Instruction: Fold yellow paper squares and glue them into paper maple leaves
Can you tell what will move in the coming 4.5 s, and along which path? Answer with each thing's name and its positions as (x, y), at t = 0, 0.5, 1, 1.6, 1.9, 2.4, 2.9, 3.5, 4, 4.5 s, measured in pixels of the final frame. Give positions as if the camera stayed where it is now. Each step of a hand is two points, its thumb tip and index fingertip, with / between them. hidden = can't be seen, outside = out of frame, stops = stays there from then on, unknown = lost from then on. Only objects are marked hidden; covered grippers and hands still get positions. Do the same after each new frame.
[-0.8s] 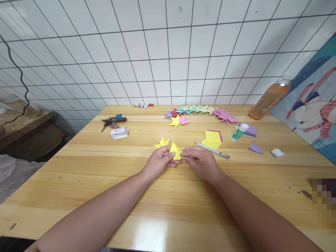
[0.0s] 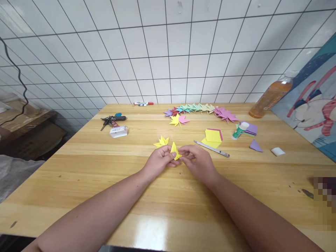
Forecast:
left hand: (180, 153)/(178, 153) (183, 161)/(182, 154) (183, 160)/(181, 153) (182, 160)/(182, 154) (182, 161)/(182, 153) (181, 159)/(180, 153) (182, 156)/(179, 151) (182, 156)/(179, 155) (183, 159)/(183, 158) (181, 157)/(180, 150)
right hand: (182, 156)/(178, 150) (182, 157)/(183, 157) (181, 158)/(181, 156) (183, 156)/(182, 158) (182, 155)/(182, 156) (183, 156)/(179, 155) (179, 154)/(181, 154) (180, 152)/(182, 152) (183, 149)/(187, 153) (180, 159)/(181, 160)

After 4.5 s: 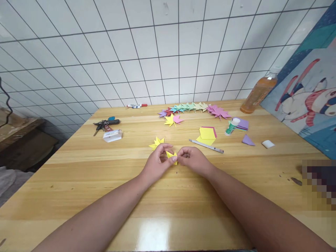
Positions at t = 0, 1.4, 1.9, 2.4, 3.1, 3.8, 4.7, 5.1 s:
small folded yellow paper leaf section: (172, 157) (173, 160) (173, 155) (175, 156) (173, 156) (172, 160) (172, 162) (171, 164)
left hand: (177, 157)/(175, 150) (174, 157)/(174, 153) (174, 154)/(172, 155) (173, 156)/(171, 157) (173, 153)/(171, 153) (173, 154)/(173, 151) (175, 155)/(175, 152) (175, 155)/(176, 153)
right hand: (175, 159)/(177, 160) (181, 157)/(176, 152) (186, 153)/(182, 156) (180, 156)/(178, 152) (183, 154)/(175, 148) (179, 156)/(173, 156) (178, 160)/(176, 159) (176, 162)/(174, 160)

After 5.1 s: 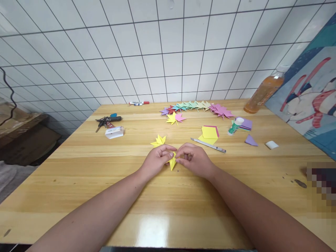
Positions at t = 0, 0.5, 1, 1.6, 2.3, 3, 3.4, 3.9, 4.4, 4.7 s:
small folded yellow paper leaf section: (172, 162) (172, 161) (172, 162) (175, 158) (175, 155) (178, 156) (179, 154) (188, 146) stops
partly assembled yellow paper maple leaf: (159, 141) (159, 141) (159, 141) (159, 141) (159, 141) (159, 141) (159, 141) (160, 141) (166, 146) (173, 152)
green and white glue stick: (235, 126) (235, 126) (235, 126) (235, 126) (235, 126) (235, 126) (235, 126) (235, 126) (236, 126) (230, 122)
left hand: (177, 153)/(177, 151) (176, 153)/(176, 150) (177, 154)/(176, 149) (177, 154)/(174, 146) (179, 157)/(176, 160) (181, 159)/(177, 164) (181, 159)/(177, 165) (156, 151)/(161, 142) (170, 159)/(171, 154) (177, 168)/(177, 155)
right hand: (178, 160)/(176, 158) (178, 160)/(175, 157) (181, 157)/(177, 158) (177, 155)/(178, 156) (178, 155)/(178, 156) (179, 149)/(181, 153) (181, 146)/(182, 150) (225, 130)/(233, 121) (225, 131)/(244, 122) (228, 126)/(231, 119)

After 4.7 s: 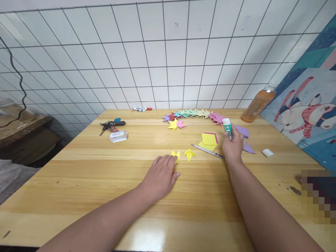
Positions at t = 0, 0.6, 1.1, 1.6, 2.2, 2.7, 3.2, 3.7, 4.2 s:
partly assembled yellow paper maple leaf: (175, 156) (180, 160) (181, 164) stops
green and white glue stick: (228, 130) (195, 157) (190, 159) (189, 157) (193, 152) (191, 157) (190, 160) (216, 132) hidden
left hand: (178, 173)/(178, 159) (184, 181)/(182, 167) (187, 186)/(186, 170) (187, 186)/(186, 171) (187, 186)/(186, 171) (186, 187)/(184, 173) (187, 187)/(185, 170) (185, 183)/(184, 170) (187, 182)/(185, 168)
right hand: (226, 134)/(229, 127) (192, 150)/(194, 156) (183, 156)/(187, 161) (183, 154)/(187, 159) (189, 148)/(191, 152) (185, 153)/(188, 158) (183, 158)/(187, 164) (220, 133)/(219, 131) unknown

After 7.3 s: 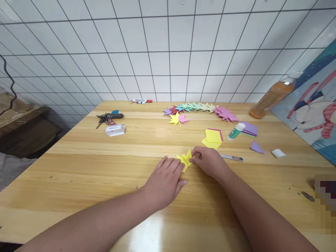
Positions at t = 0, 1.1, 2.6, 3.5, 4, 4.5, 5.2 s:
small folded yellow paper leaf section: (187, 158) (187, 158) (188, 158) (189, 156) (187, 155) (191, 155) (174, 145)
partly assembled yellow paper maple leaf: (182, 162) (182, 162) (182, 162) (183, 157) (183, 157) (186, 155) (171, 146)
left hand: (185, 180)/(186, 168) (187, 180)/(187, 165) (187, 181)/(189, 166) (187, 180)/(190, 163) (177, 161)/(173, 163) (185, 173)/(190, 158) (175, 162)/(173, 147)
right hand: (192, 159)/(194, 159) (189, 158)/(195, 160) (186, 156)/(194, 160) (192, 151)/(194, 155) (193, 151)/(193, 153) (214, 141)/(212, 140) (213, 143)/(212, 145)

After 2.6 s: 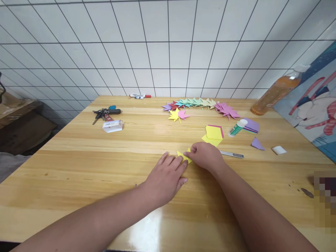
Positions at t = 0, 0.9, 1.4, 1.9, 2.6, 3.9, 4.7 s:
small folded yellow paper leaf section: (187, 155) (188, 153) (187, 152) (191, 153) (173, 142) (166, 138) (166, 138)
partly assembled yellow paper maple leaf: (182, 157) (183, 154) (183, 154) (186, 152) (170, 143) (162, 140) (162, 140)
yellow paper square: (214, 132) (214, 132) (214, 132) (213, 131) (212, 132) (177, 156) (180, 152)
left hand: (186, 179)/(189, 164) (186, 177)/(190, 161) (177, 158)/(173, 161) (184, 170)/(189, 156) (174, 159)/(173, 144) (180, 153)/(175, 156) (182, 157)/(184, 159)
right hand: (186, 153)/(194, 157) (192, 148)/(193, 152) (192, 149)/(193, 150) (214, 138)/(212, 137) (214, 139)/(212, 142) (182, 162)/(176, 163) (183, 153)/(180, 148)

